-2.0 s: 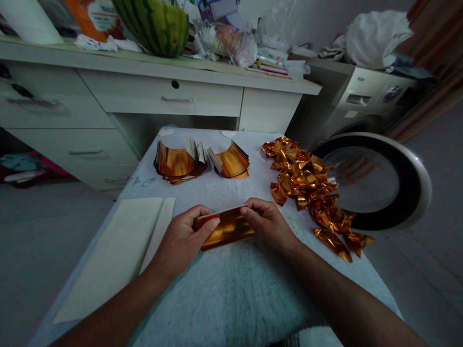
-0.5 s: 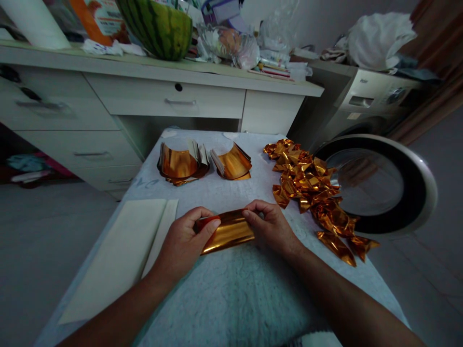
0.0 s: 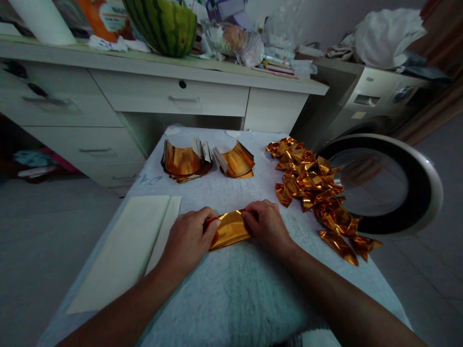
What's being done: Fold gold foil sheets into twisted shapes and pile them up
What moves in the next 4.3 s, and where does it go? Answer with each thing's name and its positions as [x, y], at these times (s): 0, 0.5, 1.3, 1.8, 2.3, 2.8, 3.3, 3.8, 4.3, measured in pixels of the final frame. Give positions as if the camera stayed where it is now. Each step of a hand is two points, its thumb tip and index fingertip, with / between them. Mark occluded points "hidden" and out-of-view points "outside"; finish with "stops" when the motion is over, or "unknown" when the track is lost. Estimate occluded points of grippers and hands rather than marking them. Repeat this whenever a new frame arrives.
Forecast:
left hand: [217, 222]/[217, 228] [217, 224]/[214, 228] [235, 250]/[243, 234] [241, 267]/[248, 236] [238, 267]/[242, 240] [219, 273]/[221, 252] [216, 269]/[219, 258] [213, 268]/[219, 258] [209, 269]/[218, 259]
right hand: [244, 213]/[242, 219] [244, 215]/[244, 211] [245, 215]/[242, 219] [244, 220]/[238, 222] [243, 225]/[236, 226] [231, 239]/[234, 223] [236, 240]/[233, 213] [253, 236]/[245, 199] [257, 234]/[247, 198]

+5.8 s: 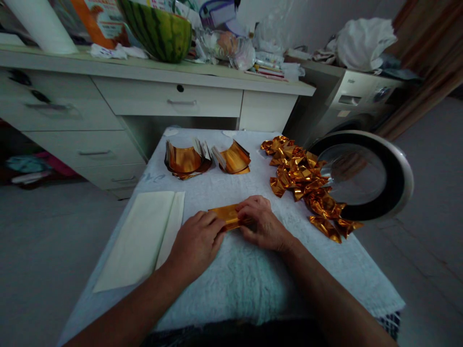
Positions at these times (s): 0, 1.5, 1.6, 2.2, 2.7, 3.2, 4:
left hand: [221, 231]/[224, 230] [220, 222]/[219, 230] [219, 221]/[220, 229] [219, 222]/[216, 228] stops
right hand: [243, 229]/[239, 222] [247, 222]/[246, 224] [246, 220]/[246, 224] [247, 219]/[248, 221] [247, 219]/[248, 222] [247, 221]/[249, 222] [249, 220]/[241, 224]

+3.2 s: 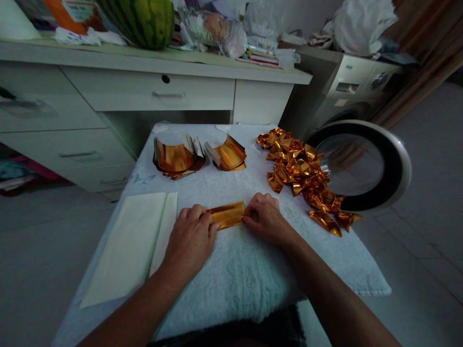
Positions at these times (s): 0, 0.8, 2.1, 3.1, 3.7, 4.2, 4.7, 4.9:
left hand: [216, 223]/[212, 230] [215, 223]/[212, 227] [207, 224]/[207, 226] [205, 246]/[220, 233] [207, 246]/[223, 233] [218, 237]/[221, 242] [225, 232]/[228, 228] [225, 229]/[228, 224]
right hand: [245, 218]/[247, 220] [247, 218]/[238, 223] [218, 224]/[230, 222] [227, 223]/[231, 209] [243, 219]/[244, 189] [259, 214]/[254, 186] [239, 223]/[237, 220] [241, 220]/[238, 220]

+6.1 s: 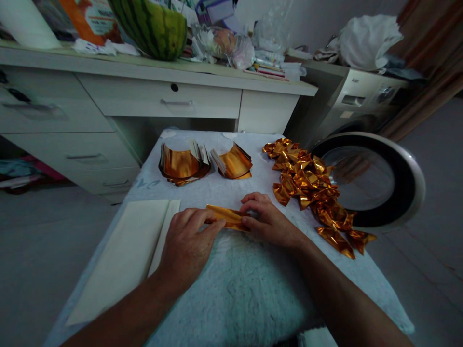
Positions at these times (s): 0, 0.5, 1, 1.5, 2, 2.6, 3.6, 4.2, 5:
gold foil sheet with white back: [227, 219] [228, 215] [229, 215] [225, 225] [226, 207] [216, 204] [228, 222] [233, 230] [236, 228]
left hand: [216, 226]/[225, 224] [216, 225]/[224, 223] [217, 217]/[214, 201] [215, 211]/[214, 210] [226, 232]/[234, 217] [225, 225]/[217, 211] [211, 216]/[206, 203] [218, 232]/[231, 232] [221, 237]/[235, 230]
right hand: [243, 219]/[241, 218] [238, 229]/[244, 215] [242, 225]/[243, 217] [242, 226]/[233, 212] [237, 215]/[236, 204] [232, 236]/[221, 210] [241, 211]/[245, 197] [244, 216]/[242, 200] [260, 238]/[245, 225]

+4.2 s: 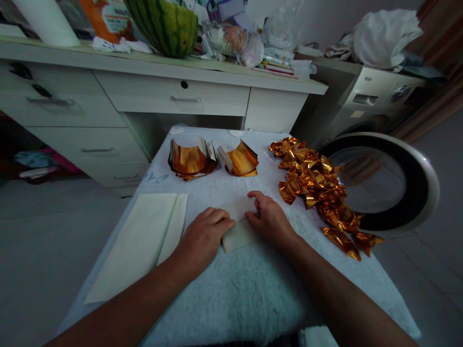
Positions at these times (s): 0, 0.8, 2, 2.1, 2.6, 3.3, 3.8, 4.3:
gold foil sheet with white back: [238, 226] [241, 224] [238, 226] [238, 225] [233, 220] stops
left hand: [224, 227]/[237, 228] [226, 232]/[240, 226] [224, 231]/[239, 226] [224, 230]/[238, 227] [210, 229]/[228, 217] [220, 224]/[225, 207] [218, 222]/[219, 205] [218, 225]/[218, 204]
right hand: [249, 213]/[247, 197] [265, 235]/[251, 222] [254, 232]/[249, 235] [251, 233]/[247, 236] [245, 222]/[243, 225] [246, 220]/[245, 221] [241, 221]/[244, 221] [241, 221]/[243, 221]

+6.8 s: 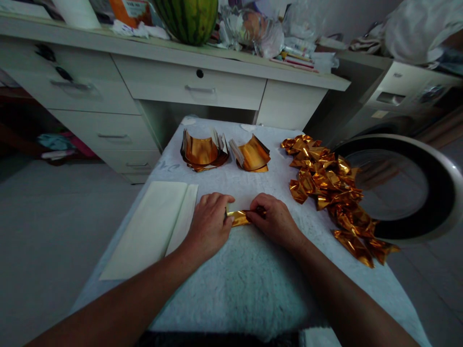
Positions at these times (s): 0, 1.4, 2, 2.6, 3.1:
left hand: [229, 217]/[234, 204] [228, 215]/[236, 203] [228, 215]/[235, 202] [234, 217]/[240, 222] [244, 237]/[246, 221]

